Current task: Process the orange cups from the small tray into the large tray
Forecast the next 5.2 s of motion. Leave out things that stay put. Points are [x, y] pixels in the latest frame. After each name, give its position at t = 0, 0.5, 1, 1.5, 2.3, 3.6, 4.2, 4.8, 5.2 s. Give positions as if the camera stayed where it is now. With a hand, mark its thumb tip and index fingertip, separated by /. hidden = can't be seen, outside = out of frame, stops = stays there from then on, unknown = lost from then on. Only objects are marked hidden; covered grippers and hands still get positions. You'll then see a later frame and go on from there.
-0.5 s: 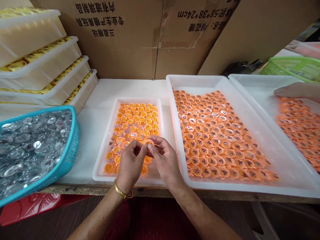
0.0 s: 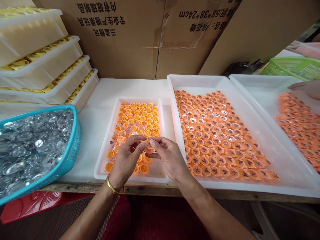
orange cup: [148, 145] [149, 145] [149, 147] [146, 150] [161, 136] [181, 89] hidden hidden hidden
left hand: [146, 142]/[146, 140] [146, 143]/[147, 140] [150, 150]/[152, 139] [150, 153]/[151, 145] [163, 136]/[161, 130] unknown
right hand: [150, 140]/[148, 141] [150, 137]/[149, 144] [151, 141]/[146, 146] [150, 146]/[146, 137] [161, 136]/[158, 124] [181, 86]/[181, 86] [153, 160]/[149, 152] [151, 157]/[149, 155] [152, 157]/[146, 150]

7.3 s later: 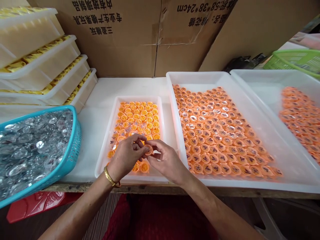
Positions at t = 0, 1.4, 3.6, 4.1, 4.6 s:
orange cup: [148, 150] [155, 139] [175, 80] hidden hidden
clear printed lid: [147, 149] [157, 139] hidden hidden hidden
left hand: [152, 147]/[148, 142] [150, 147]/[149, 136] unknown
right hand: [147, 154]/[144, 142] [161, 134]/[157, 135] [174, 77]/[175, 78] [178, 71]/[175, 74] [153, 145]/[152, 139]

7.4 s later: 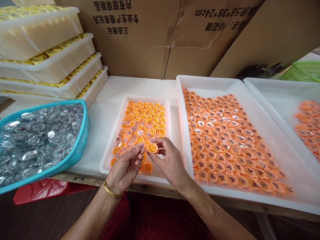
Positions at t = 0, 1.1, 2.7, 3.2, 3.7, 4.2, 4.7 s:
orange cup: [153, 148] [154, 147] [203, 85] hidden hidden hidden hidden
orange cup: hidden hidden [162, 140] [162, 140] [162, 140] [155, 143] [148, 145]
clear printed lid: [142, 146] [153, 145] hidden hidden hidden hidden hidden
left hand: [140, 148]/[141, 146] [154, 144]/[148, 145] unknown
right hand: [151, 151]/[150, 142] [154, 150]/[152, 142] [203, 78]/[204, 79] [190, 85]/[192, 86] [192, 81]/[191, 82] [156, 142]/[154, 140] [147, 145]/[149, 140]

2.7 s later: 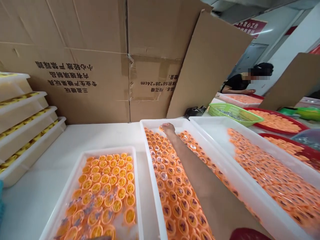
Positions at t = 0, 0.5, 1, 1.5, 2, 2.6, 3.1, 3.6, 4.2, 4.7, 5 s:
orange cup: [130, 216] [130, 216] [130, 216] [120, 225] [110, 234] [121, 235] [121, 238] [131, 232] [132, 231] outside outside
right hand: [159, 124]/[161, 124] [153, 127]/[155, 128] [152, 126]/[152, 127] [114, 237]/[114, 230] outside/[108, 227] outside/[111, 239] outside outside/[121, 234] outside/[123, 231] outside outside

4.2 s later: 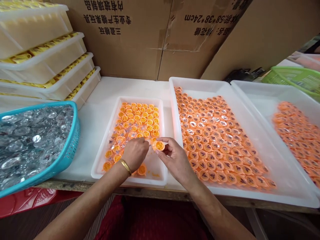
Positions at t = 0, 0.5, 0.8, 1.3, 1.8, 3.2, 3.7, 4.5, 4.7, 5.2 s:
orange cup: [160, 145] [151, 147] [151, 147] [152, 144] [149, 145] [148, 148] [148, 146] [148, 145] [148, 145] [151, 144]
clear printed lid: [147, 146] [145, 143] [148, 146] [141, 145] [132, 138] [148, 147] [148, 144] [149, 144] [148, 145] [151, 144]
left hand: [147, 145]/[146, 149] [145, 146]/[147, 142] [144, 148]/[146, 146] [139, 144]/[140, 142] [129, 135]/[130, 137] [148, 146]/[150, 145] [150, 146]/[147, 143] [151, 140]/[149, 141] [150, 140]/[146, 143] [145, 136]/[149, 144]
right hand: [158, 149]/[156, 141] [148, 152]/[147, 143] [148, 152]/[146, 142] [149, 149]/[147, 139] [146, 150]/[144, 140] [147, 154]/[144, 151] [145, 146]/[142, 145] [152, 140]/[149, 134] [149, 138]/[147, 140] [150, 136]/[148, 136]

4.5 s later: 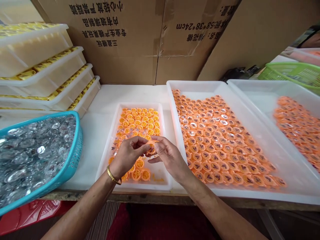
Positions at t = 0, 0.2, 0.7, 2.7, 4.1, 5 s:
orange cup: hidden hidden hidden [157, 149] [154, 157] [162, 155]
left hand: [153, 145]/[151, 145] [152, 144]/[148, 147] [147, 140]/[151, 148] unknown
right hand: [153, 144]/[150, 138] [151, 142]/[148, 144] [151, 140]/[149, 140] [184, 86]/[184, 87] [152, 163]/[151, 158] [161, 158]/[163, 155]

